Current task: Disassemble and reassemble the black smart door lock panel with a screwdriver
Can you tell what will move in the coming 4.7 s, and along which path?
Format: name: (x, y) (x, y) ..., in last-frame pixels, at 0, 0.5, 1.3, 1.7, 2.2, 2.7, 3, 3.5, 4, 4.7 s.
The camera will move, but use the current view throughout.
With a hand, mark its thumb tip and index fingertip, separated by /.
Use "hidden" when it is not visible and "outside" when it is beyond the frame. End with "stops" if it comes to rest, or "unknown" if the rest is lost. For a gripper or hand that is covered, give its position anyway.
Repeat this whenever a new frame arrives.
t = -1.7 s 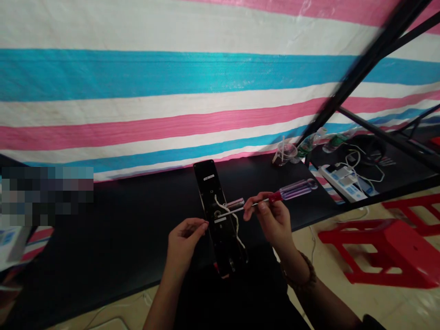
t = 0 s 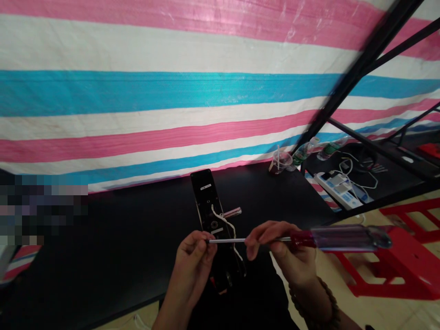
screwdriver with purple and red handle: (296, 239) (239, 160) (224, 158) (209, 154) (209, 154) (209, 155) (213, 152) (216, 157) (276, 211) (262, 221)
left hand: (206, 242)/(203, 242) (202, 192)/(188, 182) (202, 193)/(191, 183) (201, 193)/(190, 183) (201, 193)/(189, 184) (201, 193)/(190, 184) (201, 193)/(190, 184) (191, 195)/(186, 186) (189, 232)/(190, 227) (194, 230)/(194, 230)
right hand: (272, 243)/(264, 243) (232, 162)/(225, 166) (215, 161)/(212, 165) (202, 162)/(204, 164) (200, 161)/(205, 160) (200, 161)/(205, 156) (204, 158)/(210, 157) (207, 158)/(211, 162) (270, 211)/(264, 215) (255, 220)/(248, 223)

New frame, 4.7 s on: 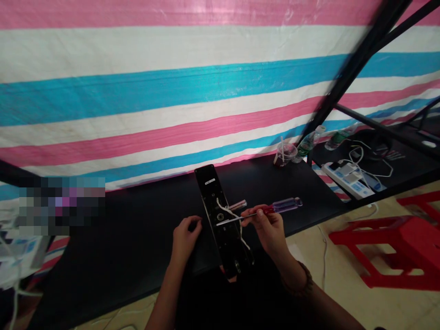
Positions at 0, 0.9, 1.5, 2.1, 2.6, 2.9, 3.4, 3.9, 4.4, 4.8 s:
screwdriver with purple and red handle: (265, 211) (261, 218) (268, 242) (271, 227) (240, 222) (236, 221) (217, 215) (220, 210) (216, 208) (207, 207)
left hand: (201, 222)/(202, 222) (203, 235)/(201, 233) (205, 242)/(205, 239) (209, 237)/(209, 234) (218, 222)/(209, 212) stops
right hand: (257, 210)/(251, 213) (252, 219)/(247, 223) (250, 248)/(242, 254) (248, 231)/(242, 233) (228, 221)/(223, 224) (224, 222)/(219, 225) (211, 217)/(208, 221) (210, 214)/(208, 218) (215, 214)/(203, 220) (209, 216)/(200, 220)

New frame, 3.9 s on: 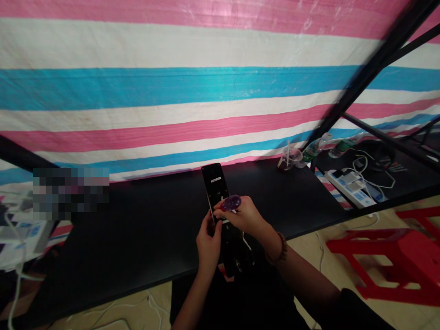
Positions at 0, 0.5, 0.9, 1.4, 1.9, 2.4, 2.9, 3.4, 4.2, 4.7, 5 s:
screwdriver with purple and red handle: (226, 207) (222, 205) (213, 203) (214, 208) (212, 202) (214, 208) (219, 199) (222, 200) (220, 204) (222, 205) (226, 205)
left hand: (221, 221)/(213, 211) (220, 221)/(213, 211) (219, 221)/(213, 212) (216, 225)/(213, 217) (216, 225)/(212, 217) (216, 224)/(212, 217) (214, 212)/(209, 203) (216, 215)/(211, 204) (219, 216)/(215, 207) (219, 216)/(215, 207) (213, 217)/(207, 209)
right hand: (216, 210)/(214, 215) (221, 211)/(209, 216) (215, 213)/(206, 216) (210, 212)/(207, 215) (213, 210)/(207, 213) (207, 213)/(211, 213) (214, 208)/(213, 213) (215, 208)/(210, 212) (210, 213)/(212, 212) (212, 212)/(215, 214) (214, 213)/(212, 213)

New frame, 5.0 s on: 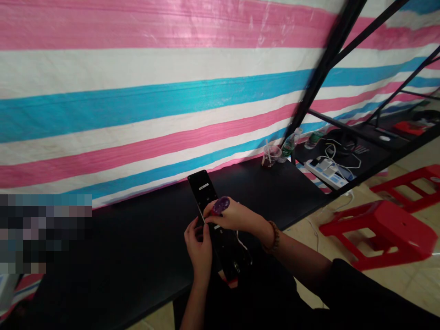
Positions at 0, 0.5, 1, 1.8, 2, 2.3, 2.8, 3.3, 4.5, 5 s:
screwdriver with purple and red handle: (216, 210) (212, 209) (205, 207) (254, 194) (258, 196) (256, 199) stops
left hand: (207, 225)/(200, 219) (213, 224)/(204, 216) (214, 225)/(205, 217) (207, 219)/(201, 213) (217, 223)/(209, 215) (220, 221)/(218, 217) (218, 225)/(206, 215) (215, 232)/(205, 223) stops
right hand: (206, 220)/(204, 221) (204, 220)/(202, 220) (201, 217)/(204, 218) (253, 195)/(257, 202) (256, 198)/(257, 201) (250, 198)/(248, 196) (232, 220)/(228, 220) (232, 224)/(229, 227) (231, 228)/(228, 230) (231, 228)/(228, 231)

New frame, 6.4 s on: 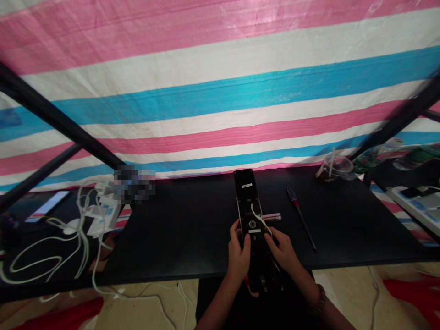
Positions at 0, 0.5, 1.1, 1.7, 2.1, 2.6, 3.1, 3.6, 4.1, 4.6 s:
left hand: (247, 234)/(240, 221) (247, 234)/(240, 221) (246, 234)/(240, 221) (246, 233)/(239, 221) (244, 231)/(242, 220) (242, 231)/(237, 217) (241, 231)/(238, 217) (241, 234)/(230, 217) (241, 236)/(234, 218) (240, 236)/(235, 218)
right hand: (265, 234)/(259, 233) (265, 234)/(260, 235) (270, 232)/(266, 227) (294, 216)/(297, 219) (295, 213)/(297, 211) (260, 214)/(258, 199) (260, 214)/(257, 200) (256, 204)/(255, 194) (255, 202)/(253, 193) (255, 201)/(254, 193)

